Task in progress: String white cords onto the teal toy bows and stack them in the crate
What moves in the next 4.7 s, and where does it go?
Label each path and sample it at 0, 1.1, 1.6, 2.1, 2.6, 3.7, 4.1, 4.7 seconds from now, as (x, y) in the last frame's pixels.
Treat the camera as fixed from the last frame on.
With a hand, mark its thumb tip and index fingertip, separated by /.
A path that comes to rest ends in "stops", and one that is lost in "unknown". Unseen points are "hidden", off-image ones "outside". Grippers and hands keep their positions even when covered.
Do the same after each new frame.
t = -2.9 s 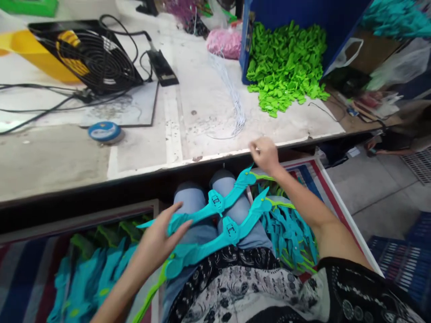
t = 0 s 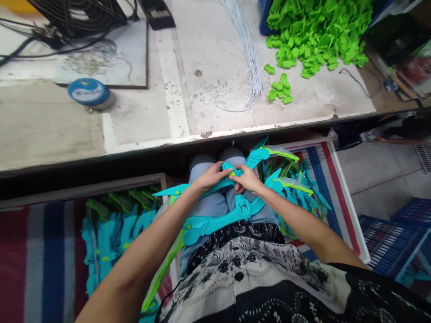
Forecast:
small green plastic cap: hidden (266, 132) (243, 207) (245, 210) (246, 210) (244, 210) (241, 209) (237, 207)
left hand: (235, 169)/(229, 169) (232, 194)/(230, 191) (248, 200)/(240, 205) (250, 206)/(244, 205) (248, 196)/(240, 204) (249, 205)/(241, 206) (251, 208)/(242, 205) (238, 214)/(229, 195)
right hand: (228, 175)/(232, 166) (266, 133)/(260, 124) (243, 206)/(239, 202) (244, 210)/(245, 207) (243, 212)/(245, 208) (241, 211)/(244, 203) (239, 212)/(243, 198) (229, 180)/(221, 163)

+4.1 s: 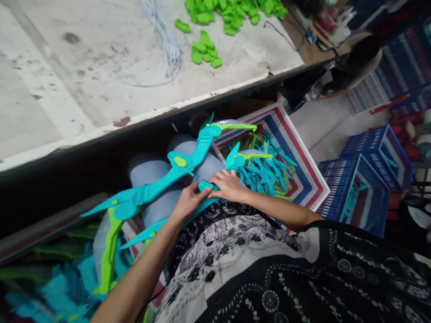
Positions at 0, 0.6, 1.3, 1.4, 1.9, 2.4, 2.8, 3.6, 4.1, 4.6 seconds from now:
teal toy bow with green tips: (179, 165) (178, 167) (178, 171) (178, 170) (183, 194) (190, 196) (184, 175) (185, 166) (185, 168) (184, 170)
teal toy bow with green tips: (207, 191) (203, 194) (201, 188) (197, 184) (197, 191) (202, 196) (201, 200) stops
small green plastic cap: (208, 192) (204, 193) (199, 185) (193, 180) hidden hidden hidden hidden hidden hidden
small green plastic cap: hidden hidden hidden hidden hidden hidden hidden (202, 47) (189, 172) (185, 171)
left hand: (215, 187)/(208, 189) (206, 199)/(190, 185) (187, 200)/(187, 192) (186, 197)/(183, 191) (190, 203)/(179, 207) (187, 204)/(184, 208) (178, 181)/(170, 180) (187, 173)/(176, 156) (178, 167)/(182, 164) (179, 168)/(183, 165)
right hand: (207, 196)/(209, 183) (183, 169)/(166, 154) (193, 173)/(166, 160) (193, 171)/(166, 158) (186, 189)/(197, 184) (208, 190)/(189, 183) (187, 159)/(176, 156) (195, 41)/(195, 50) (189, 171)/(183, 174) (185, 170)/(178, 171)

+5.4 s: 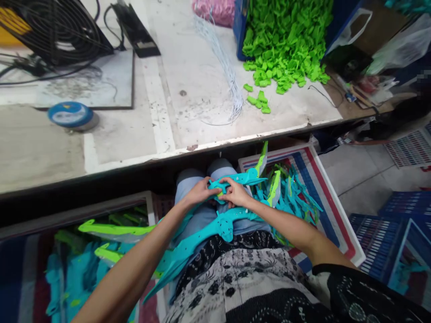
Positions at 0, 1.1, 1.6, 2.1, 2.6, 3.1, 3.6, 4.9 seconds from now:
small green plastic cap: hidden (224, 201) (227, 229) (227, 232) (227, 232) (219, 230) (221, 230) (225, 224)
left hand: (225, 190)/(217, 185) (231, 204)/(231, 207) (219, 217)/(222, 217) (228, 226)/(226, 210) (230, 224)/(226, 212) (223, 222)/(221, 211) (225, 221)/(224, 210) (261, 162)/(262, 162)
right hand: (217, 201)/(217, 186) (224, 199)/(225, 195) (224, 223)/(224, 224) (228, 230)/(224, 224) (226, 235)/(226, 212) (218, 234)/(219, 208) (223, 225)/(218, 210) (264, 156)/(260, 157)

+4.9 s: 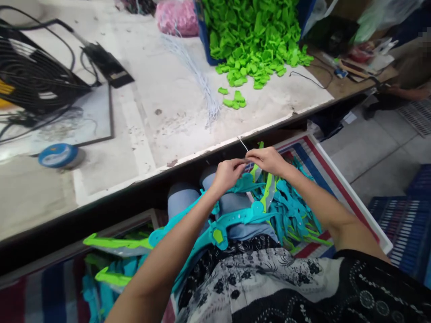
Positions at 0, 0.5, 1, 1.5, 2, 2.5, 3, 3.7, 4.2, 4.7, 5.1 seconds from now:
teal toy bow with green tips: (210, 199) (210, 199) (205, 198) (205, 200) (207, 200) (209, 202) (209, 201) (221, 199) (222, 209) (219, 211) (218, 212)
white cord: (242, 144) (253, 137) (249, 116) (246, 116) (244, 116) (257, 130) (198, 170) (193, 180) (200, 194) (186, 201) (182, 204)
left hand: (245, 164)/(247, 163) (266, 165)/(263, 171) (257, 147)/(260, 144) (262, 147)/(265, 143) (265, 146)/(266, 144) (225, 165)/(224, 168) (123, 206)/(124, 210) (61, 252)/(70, 252) (46, 247)/(73, 229) (41, 249)/(70, 230) (38, 251)/(70, 232)
right hand: (247, 157)/(244, 158) (265, 152)/(262, 149) (269, 139)/(267, 142) (266, 139)/(264, 142) (263, 141)/(262, 144) (264, 149)/(266, 137) (252, 146)/(251, 138) (129, 218)/(135, 219) (85, 228)/(101, 222) (55, 245)/(80, 236) (43, 252)/(80, 242)

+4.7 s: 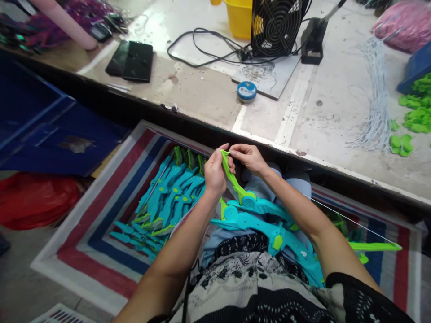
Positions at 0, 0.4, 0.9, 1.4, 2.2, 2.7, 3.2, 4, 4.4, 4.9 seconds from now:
teal toy bow with green tips: (286, 214) (286, 215) (284, 213) (282, 210) (287, 207) (295, 215) stops
white cord: (317, 203) (317, 203) (314, 198) (307, 194) (297, 188) (275, 185) (290, 186) (295, 185) stops
left hand: (220, 147)/(227, 145) (220, 147)/(228, 147) (221, 150)/(223, 149) (224, 156)/(224, 149) (220, 147)/(221, 150) (221, 151)/(221, 149) (226, 160)/(226, 160) (217, 142)/(220, 143) (225, 147)/(222, 149) (218, 148)/(215, 150)
right hand: (229, 152)/(229, 154) (227, 152)/(229, 157) (222, 152)/(225, 154) (223, 151)/(225, 153) (218, 151)/(217, 150) (217, 152)/(218, 153) (235, 128)/(233, 131) (225, 147)/(221, 150) (224, 146)/(221, 148) (219, 149)/(214, 147)

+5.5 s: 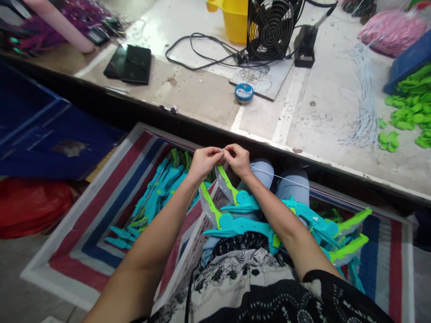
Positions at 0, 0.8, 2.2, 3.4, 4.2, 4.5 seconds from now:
teal toy bow with green tips: (292, 209) (293, 207) (303, 200) stops
small green plastic cap: (293, 212) (294, 210) (304, 203) stops
white cord: (293, 182) (293, 183) (300, 173) stops
white cord: hidden hidden (377, 113) (369, 175) (366, 179) (369, 178)
left hand: (225, 153)/(224, 153) (228, 154)/(226, 157) (234, 143)/(231, 135) (359, 240)/(354, 230) (362, 241)/(365, 242) (366, 246)/(369, 245)
right hand: (224, 150)/(222, 153) (226, 153)/(224, 157) (374, 135)/(366, 142) (357, 228)/(353, 225) (365, 237)/(361, 236) (369, 240)/(366, 238)

